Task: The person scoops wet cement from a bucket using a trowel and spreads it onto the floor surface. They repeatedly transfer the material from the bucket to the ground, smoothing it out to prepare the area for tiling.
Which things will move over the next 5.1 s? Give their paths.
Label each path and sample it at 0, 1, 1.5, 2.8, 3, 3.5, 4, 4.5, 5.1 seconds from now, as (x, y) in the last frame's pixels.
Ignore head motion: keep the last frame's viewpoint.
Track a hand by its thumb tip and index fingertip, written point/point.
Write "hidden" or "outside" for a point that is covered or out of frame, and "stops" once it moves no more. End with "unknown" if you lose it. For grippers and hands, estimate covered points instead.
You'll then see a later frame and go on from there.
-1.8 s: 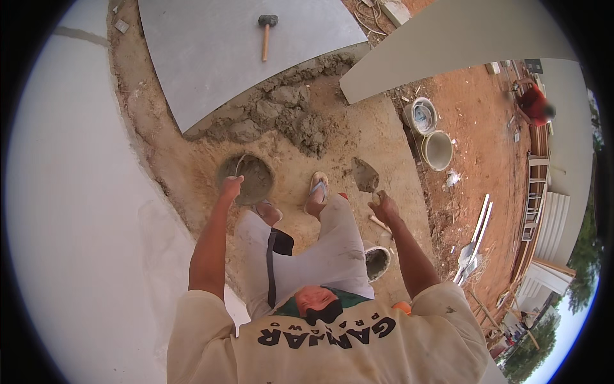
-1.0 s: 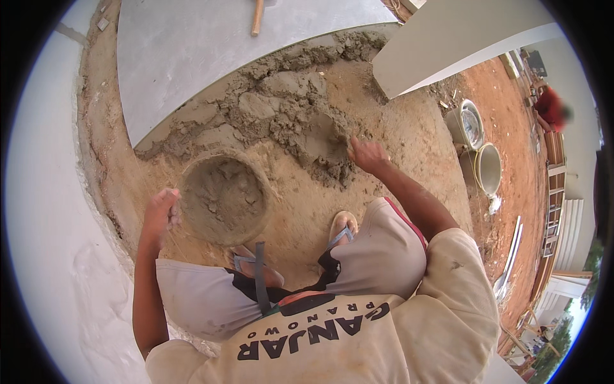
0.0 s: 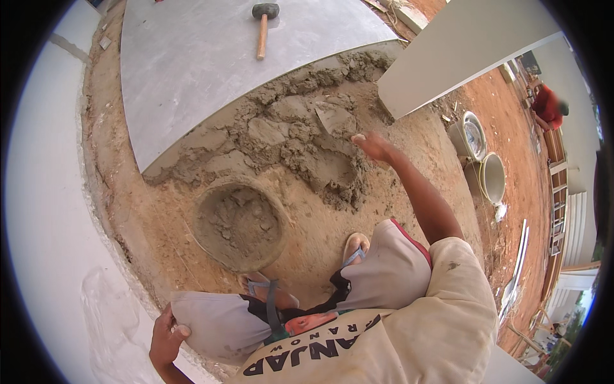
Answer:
metal trowel with wooden handle: (339, 123) (327, 110) (341, 100) (317, 90) (308, 88) (316, 87) (318, 84) (331, 78) (367, 68)
left hand: (185, 329)/(189, 302) (188, 226)/(182, 222) (190, 207)/(194, 209) (190, 205)/(195, 215) (188, 207)/(192, 217) stops
right hand: (355, 138)/(362, 136) (343, 124)/(354, 121) (352, 112)/(362, 111) (330, 102)/(340, 98) (325, 100)/(334, 95) (331, 98)/(340, 103) (332, 91)/(342, 95) (344, 90)/(353, 97) (367, 103)/(378, 98)

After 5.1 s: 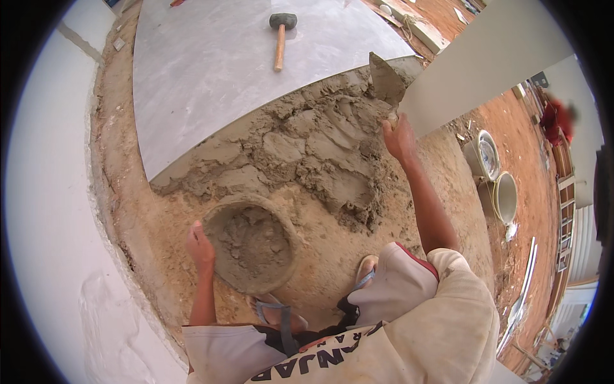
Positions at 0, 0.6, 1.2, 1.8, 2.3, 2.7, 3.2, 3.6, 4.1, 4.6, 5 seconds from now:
metal trowel with wooden handle: (388, 84) (393, 112) (366, 82) (347, 89) (324, 101) (295, 118) (289, 122) (268, 136) (221, 150) (229, 144) (275, 119)
right hand: (387, 121)/(398, 116) (387, 129)/(387, 133) (376, 83)/(368, 91) (355, 94)/(347, 102) (335, 109)/(328, 119) (307, 126)/(304, 138) (316, 161)/(320, 145) (298, 146)/(300, 128) (236, 146)/(248, 139) (244, 139)/(254, 134) (294, 116)/(304, 114)

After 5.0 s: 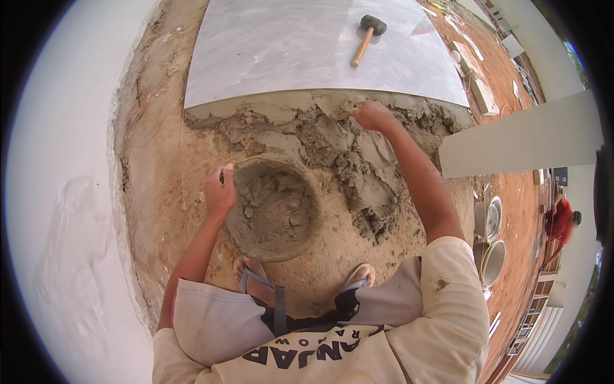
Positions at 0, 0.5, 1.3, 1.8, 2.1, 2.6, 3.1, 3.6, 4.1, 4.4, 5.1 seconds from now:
metal trowel with wooden handle: (335, 106) (379, 108) (279, 122) (285, 112) (270, 120) (249, 119) (209, 118) (207, 117) (276, 104) (269, 117) (286, 132)
left hand: (230, 164)/(226, 179) (235, 162)/(229, 177) (231, 165)/(227, 177) (237, 160)/(235, 172) (238, 160)/(234, 172) (234, 165)/(233, 179) (237, 165)/(237, 174) (238, 165)/(239, 174) (239, 163)/(240, 172) (237, 164)/(239, 171) (230, 164)/(232, 170)
right hand: (354, 111)/(361, 113) (393, 118)/(401, 122) (293, 131)/(296, 141) (299, 120)/(301, 136) (283, 128)/(292, 134) (266, 121)/(283, 128) (220, 119)/(240, 117) (215, 117)/(234, 114) (290, 104)/(307, 106) (285, 122)/(298, 130) (306, 138)/(318, 138)

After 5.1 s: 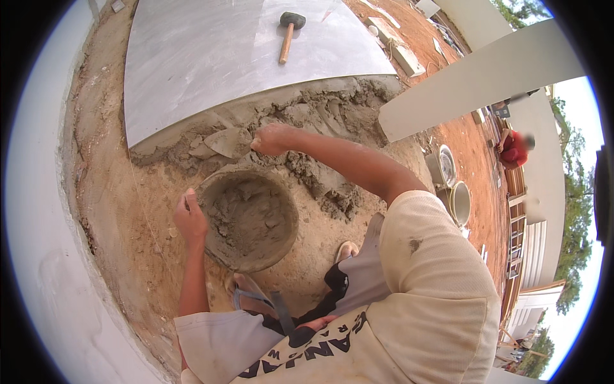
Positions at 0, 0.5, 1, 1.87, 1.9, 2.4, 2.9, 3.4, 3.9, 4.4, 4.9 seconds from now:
bucket of wet cement: (248, 218) (248, 219) (239, 221) (238, 224) (237, 224) (258, 215) (279, 215) (285, 216) (271, 212) (264, 209) (256, 214)
metal trowel with wooden handle: (233, 143) (308, 119) (363, 95) (357, 95) (356, 93) (280, 176) (274, 202) (295, 211) (296, 211) (302, 219) (367, 149)
left hand: (191, 189)/(193, 196) (190, 189)/(193, 204) (185, 193)/(187, 206) (183, 197)/(187, 201) (182, 198)/(188, 200) (204, 194)/(211, 191) (250, 189)/(249, 178) (265, 184)/(258, 175) (231, 179)/(230, 176) (222, 183)/(229, 183) (208, 184)/(217, 184)
right hand: (255, 144)/(265, 141) (326, 135)/(332, 134) (354, 99)/(353, 103) (352, 107)/(350, 111) (353, 108)/(352, 112) (331, 189)/(327, 172) (307, 216)/(301, 206) (318, 227)/(314, 214) (334, 223)/(329, 213) (331, 232)/(335, 221) (371, 181)/(379, 173)

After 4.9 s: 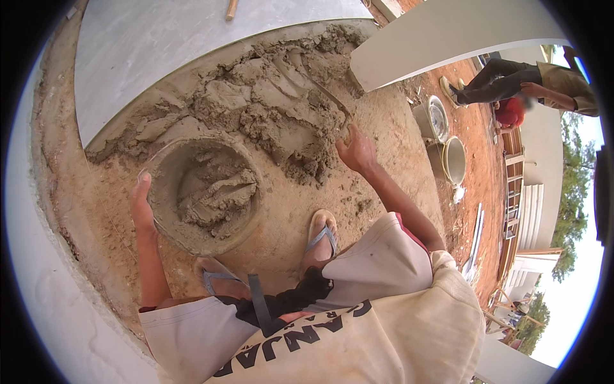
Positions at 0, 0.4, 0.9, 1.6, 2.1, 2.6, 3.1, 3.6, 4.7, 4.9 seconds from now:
bucket of wet cement: (203, 195) (196, 199) (194, 204) (192, 202) (194, 198) (193, 202) (191, 201) (188, 199) (281, 158) (274, 152)
metal trowel with wooden handle: (332, 101) (343, 87) (350, 86) (329, 73) (341, 73) (340, 72) (321, 74) (353, 106) (390, 114) (393, 117)
left hand: (146, 174)/(159, 170) (136, 181)/(149, 179) (132, 186)/(145, 182) (130, 185)/(143, 182) (134, 181)/(147, 177) (132, 185)/(145, 181) (132, 184)/(146, 182) (121, 185)/(128, 185) (252, 158)/(232, 179) (256, 165)/(237, 181)
right hand: (340, 139)/(350, 128) (347, 119)/(359, 114) (344, 110)/(355, 109) (333, 104)/(344, 104) (340, 96)/(353, 98) (334, 100)/(346, 100) (331, 105)/(344, 105) (346, 130)/(356, 133) (376, 141)/(379, 150) (375, 147)/(379, 154)

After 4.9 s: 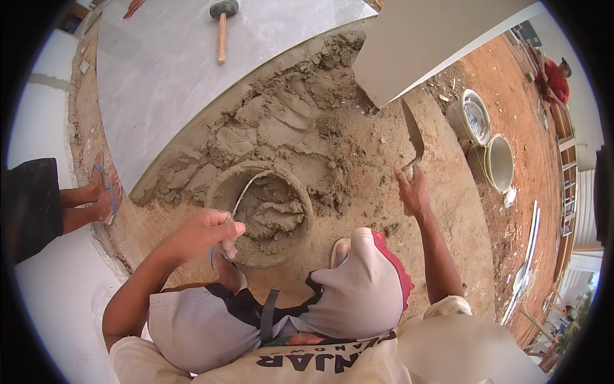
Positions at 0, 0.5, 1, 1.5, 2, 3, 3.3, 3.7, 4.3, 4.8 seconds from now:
bucket of wet cement: (259, 213) (253, 211) (242, 198) (241, 196) (239, 192) (232, 191) stops
metal trowel with wooden handle: (414, 133) (405, 186) (409, 216) (416, 222) (392, 142) (337, 58) (336, 47) (345, 59) (348, 62) (348, 56)
left hand: (241, 229)/(229, 242) (224, 195)/(218, 193) (224, 200)/(219, 200) (225, 201)/(220, 201) (224, 200)/(217, 200) (224, 195)/(219, 200) stops
right hand: (396, 172)/(403, 177) (390, 223)/(407, 226) (399, 254)/(416, 253) (405, 260)/(424, 259) (394, 184)/(409, 171) (346, 53)/(357, 51) (346, 51)/(354, 50) (350, 53)/(359, 50) (351, 52)/(359, 47) (353, 47)/(361, 44)

